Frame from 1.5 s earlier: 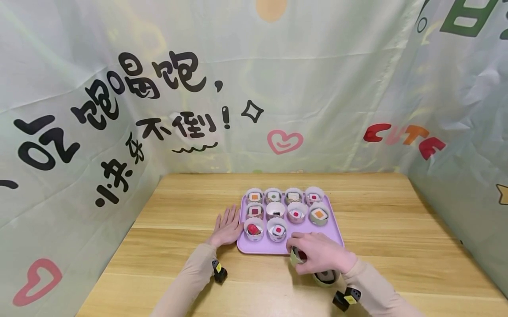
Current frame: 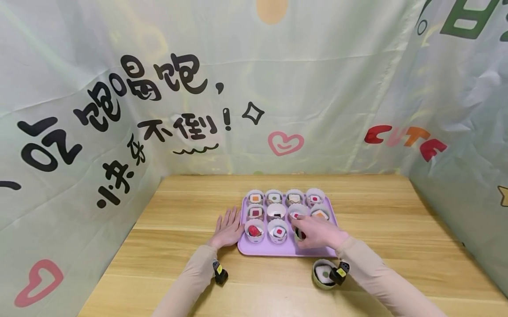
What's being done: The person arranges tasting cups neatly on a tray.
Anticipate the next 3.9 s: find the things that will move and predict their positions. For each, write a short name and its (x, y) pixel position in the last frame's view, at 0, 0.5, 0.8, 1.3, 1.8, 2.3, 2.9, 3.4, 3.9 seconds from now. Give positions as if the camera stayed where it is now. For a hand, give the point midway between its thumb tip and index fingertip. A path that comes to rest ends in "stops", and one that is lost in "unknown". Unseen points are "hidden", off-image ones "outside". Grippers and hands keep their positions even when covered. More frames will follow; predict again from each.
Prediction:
right hand: (302, 239) (300, 241) (300, 235) (305, 234) (305, 233) (306, 234) (306, 233) (308, 227) (312, 231)

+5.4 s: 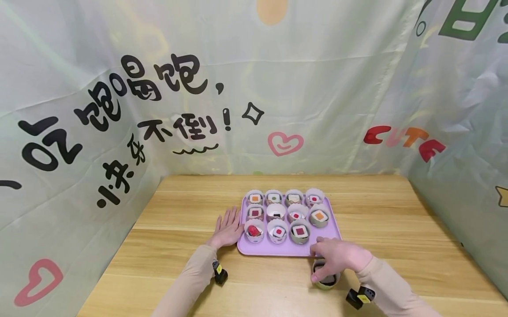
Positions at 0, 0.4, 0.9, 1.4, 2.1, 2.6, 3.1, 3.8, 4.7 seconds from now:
green cup with green-centered sushi: (325, 274) (325, 274) (327, 274) (327, 273) (330, 257) (331, 244) (327, 238) (326, 238) (324, 233)
right hand: (318, 272) (319, 276) (325, 277) (325, 276) (329, 262) (328, 246) (324, 240) (325, 240) (325, 233)

